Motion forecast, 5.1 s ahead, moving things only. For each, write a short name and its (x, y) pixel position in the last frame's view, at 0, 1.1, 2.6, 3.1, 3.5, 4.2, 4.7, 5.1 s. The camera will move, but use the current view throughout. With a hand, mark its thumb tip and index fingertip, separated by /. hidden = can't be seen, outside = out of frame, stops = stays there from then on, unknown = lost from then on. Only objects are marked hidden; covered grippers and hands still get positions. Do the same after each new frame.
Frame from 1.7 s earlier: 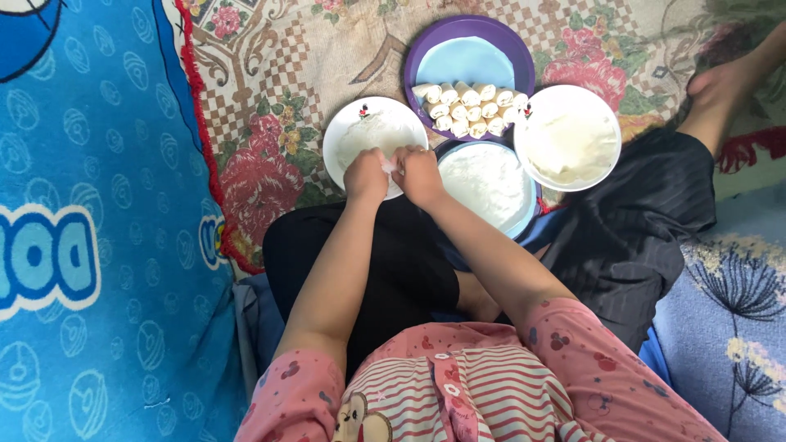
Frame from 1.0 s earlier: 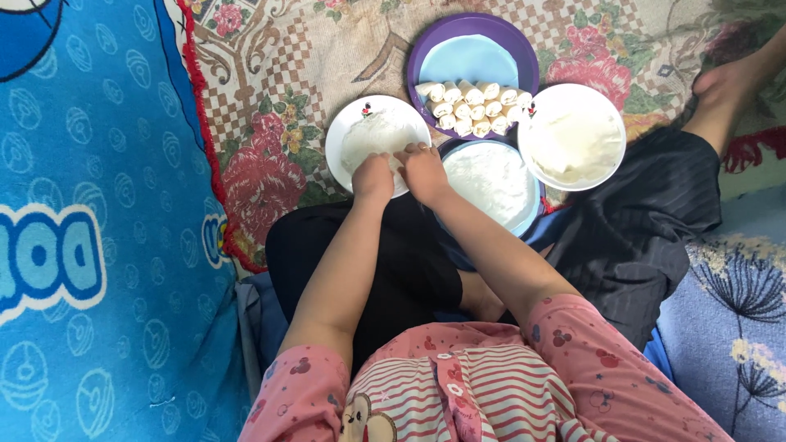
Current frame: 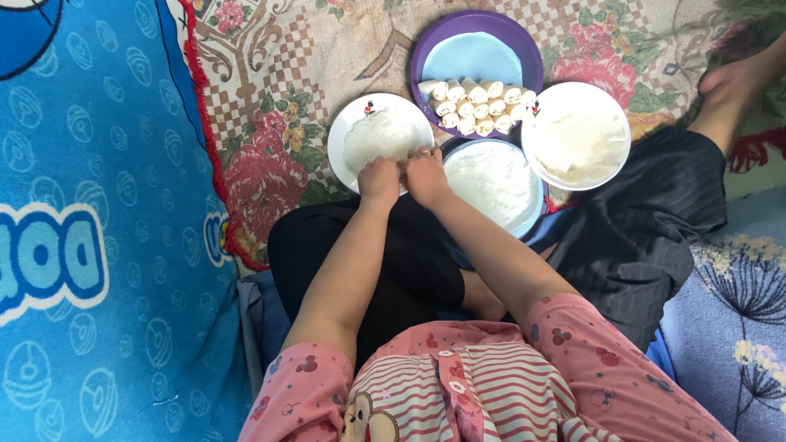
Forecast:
pinch of white shredded filling: hidden hidden (395, 156) (398, 147) (442, 149) (503, 203) (490, 213) (485, 214)
left hand: (395, 179)/(391, 172) (397, 178)/(393, 172) (390, 160)/(390, 160) (391, 153)/(394, 144) (443, 156)/(444, 144) (501, 207)/(505, 197) (481, 216)/(486, 210) (482, 228)/(483, 200)
right hand: (405, 177)/(408, 172) (403, 173)/(407, 168) (397, 162)/(397, 160) (400, 150)/(398, 146) (447, 155)/(444, 148) (508, 208)/(507, 203) (494, 221)/(494, 218) (493, 230)/(495, 210)

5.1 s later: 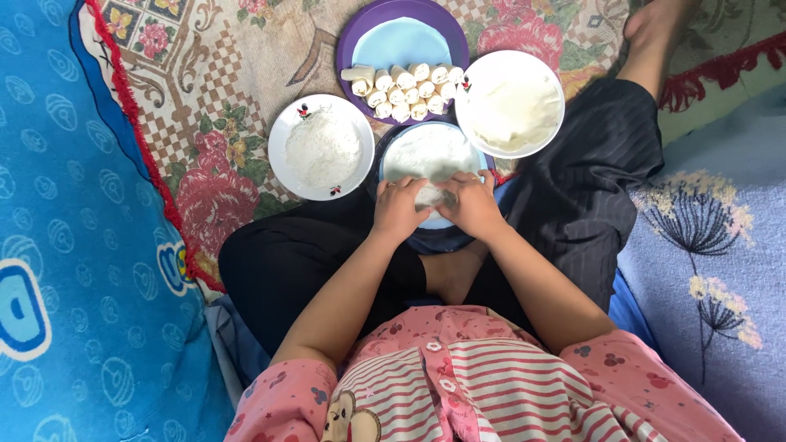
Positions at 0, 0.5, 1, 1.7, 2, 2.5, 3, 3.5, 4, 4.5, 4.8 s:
left hand: (427, 209)/(424, 181) (421, 201)/(422, 199) (424, 204)/(426, 195) (423, 205)/(425, 198) (426, 204)/(425, 187) (424, 202)/(424, 198) (420, 208)/(422, 196) (422, 207)/(428, 180) (406, 206)/(402, 182) (349, 163)/(343, 149) (341, 168)/(335, 155)
right hand: (439, 209)/(437, 190) (433, 205)/(434, 200) (436, 207)/(434, 197) (435, 205)/(434, 201) (435, 210)/(433, 193) (435, 203)/(435, 199) (435, 211)/(431, 196) (435, 205)/(431, 196) (429, 192)/(422, 186) (355, 157)/(353, 153) (351, 155)/(352, 154)

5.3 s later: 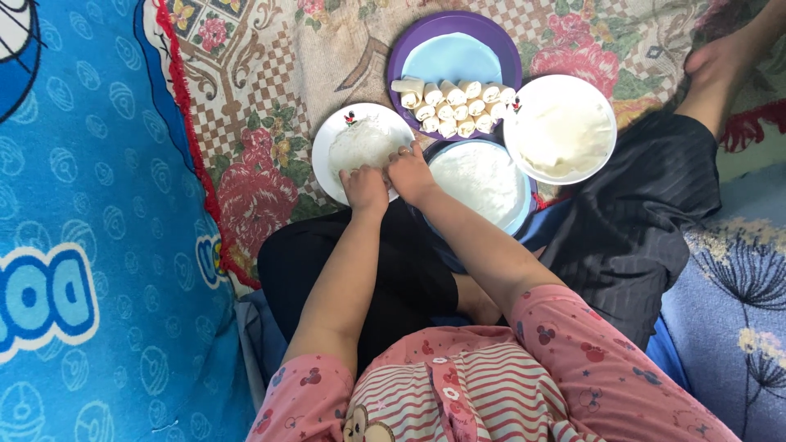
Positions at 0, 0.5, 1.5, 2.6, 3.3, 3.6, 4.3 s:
left hand: (372, 182)/(377, 184) (385, 176)/(380, 175) (389, 177)/(386, 180) (376, 182)/(372, 177) (382, 179)/(382, 182) (390, 172)/(384, 169) (386, 172)/(387, 170)

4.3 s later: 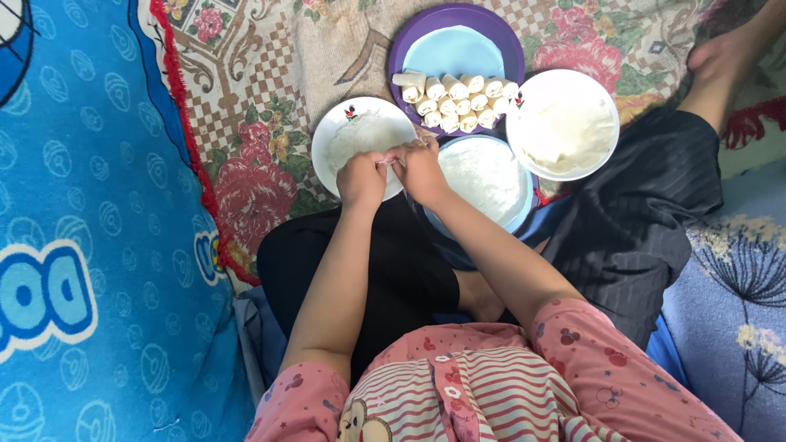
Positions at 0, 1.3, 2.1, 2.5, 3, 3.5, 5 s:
pinch of white shredded filling: (387, 161) (392, 158) (391, 159) (380, 145) (451, 172) (483, 211) (477, 214)
left hand: (383, 165)/(384, 163) (387, 164)/(384, 154) (386, 164)/(384, 161) (377, 154)/(378, 148) (445, 182)/(447, 176) (478, 219)/(478, 214) (471, 223)/(473, 207)
right hand: (390, 162)/(387, 161) (398, 158)/(397, 156) (391, 162)/(396, 161) (386, 152)/(387, 149) (455, 176)/(456, 172) (491, 221)/(493, 218) (485, 223)/(485, 209)

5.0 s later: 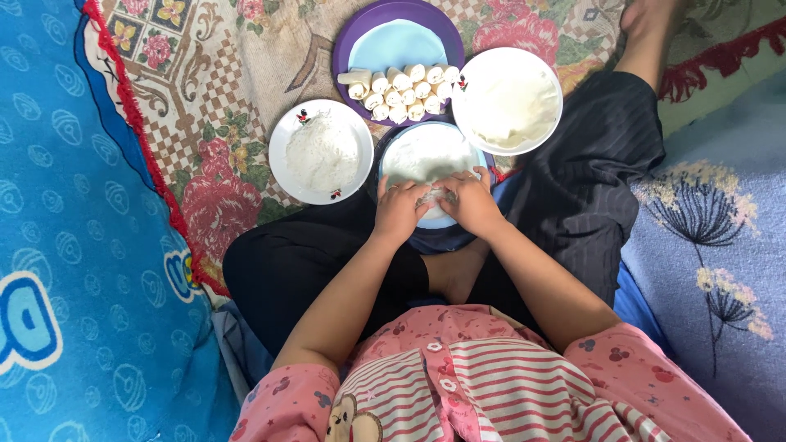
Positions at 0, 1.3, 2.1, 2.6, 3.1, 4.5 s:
left hand: (427, 205)/(427, 189) (426, 208)/(425, 201) (423, 207)/(422, 200) (423, 198)/(423, 198) (423, 199)/(423, 199) (335, 182)/(335, 180)
right hand: (439, 203)/(437, 190) (440, 206)/(439, 201) (438, 206)/(437, 201) (436, 200)/(433, 194) (436, 201)/(435, 197) (341, 185)/(346, 186)

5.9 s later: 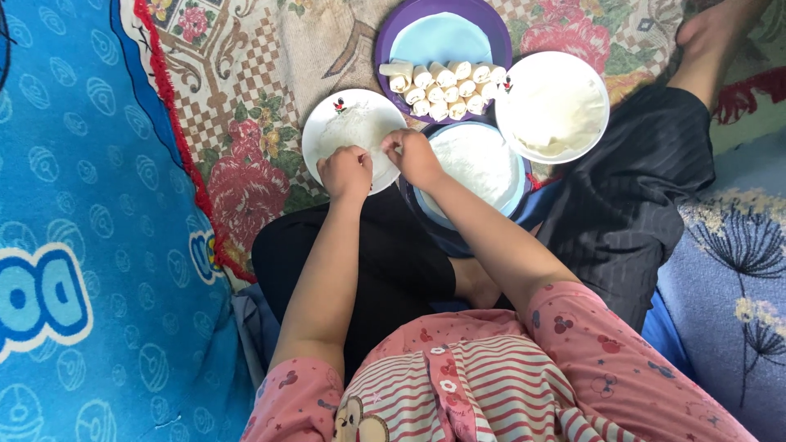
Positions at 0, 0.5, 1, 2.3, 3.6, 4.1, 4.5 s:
pinch of white shredded filling: hidden (369, 151) (381, 146) (366, 133) (430, 130) (490, 176) (477, 200)
left hand: (364, 157)/(366, 160) (369, 160)/(364, 154) (377, 156)/(375, 140) (361, 144)/(359, 139) (420, 141)/(426, 117) (482, 182)/(492, 163) (465, 201)/(474, 190)
right hand: (384, 152)/(382, 150) (371, 149)/(366, 147) (394, 144)/(392, 146) (373, 137)/(368, 136) (428, 138)/(426, 124) (493, 180)/(492, 170) (486, 203)/(480, 199)

